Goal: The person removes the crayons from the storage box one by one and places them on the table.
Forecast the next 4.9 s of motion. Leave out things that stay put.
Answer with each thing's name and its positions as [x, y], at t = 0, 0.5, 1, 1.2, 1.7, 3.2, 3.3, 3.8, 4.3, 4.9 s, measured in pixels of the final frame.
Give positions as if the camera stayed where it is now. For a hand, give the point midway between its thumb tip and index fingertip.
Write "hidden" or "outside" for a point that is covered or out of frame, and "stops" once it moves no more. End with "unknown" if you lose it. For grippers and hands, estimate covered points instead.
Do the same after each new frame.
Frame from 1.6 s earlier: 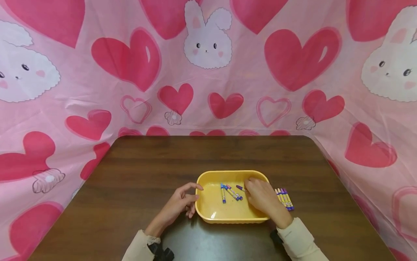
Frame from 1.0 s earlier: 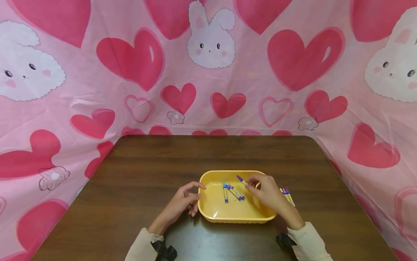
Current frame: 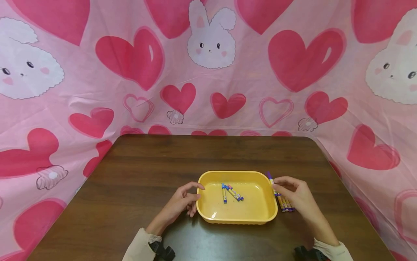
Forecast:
purple crayon: [273, 184] [289, 188] [292, 196] [292, 198] stops
pink crayon: [237, 194] [237, 194] [237, 194] [237, 194] [237, 194] [237, 194] [237, 194] [235, 193] [232, 189] [234, 184]
right hand: [274, 185] [292, 190] [295, 198] [295, 201] [295, 202] [247, 184] [243, 185] [234, 194] [232, 194] [233, 188]

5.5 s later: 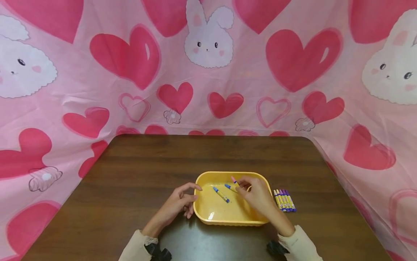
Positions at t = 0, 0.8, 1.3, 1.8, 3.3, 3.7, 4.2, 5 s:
pink crayon: [237, 185] [263, 184] [285, 183] [292, 188] [293, 200] stops
right hand: [237, 189] [263, 185] [287, 185] [294, 189] [295, 200] [296, 200] [290, 191] [256, 178]

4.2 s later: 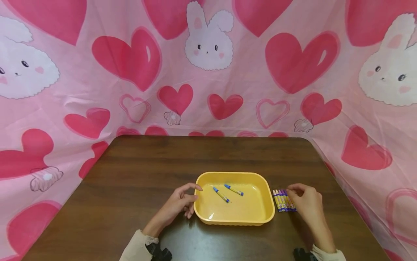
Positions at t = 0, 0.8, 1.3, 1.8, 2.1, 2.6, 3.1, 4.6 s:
blue crayon: [234, 190] [234, 190] [234, 190] [232, 192] [233, 192] [233, 190] [235, 186] [292, 187]
right hand: [289, 191] [256, 178] [236, 185] [235, 195] [235, 195] [233, 193] [236, 189] [294, 189]

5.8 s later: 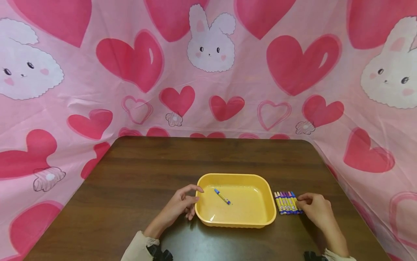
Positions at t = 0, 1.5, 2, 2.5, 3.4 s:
light blue crayon: [222, 196] [222, 197] [222, 199] [221, 199] [258, 179]
right hand: [300, 204] [224, 197] [225, 204] [225, 203] [260, 183]

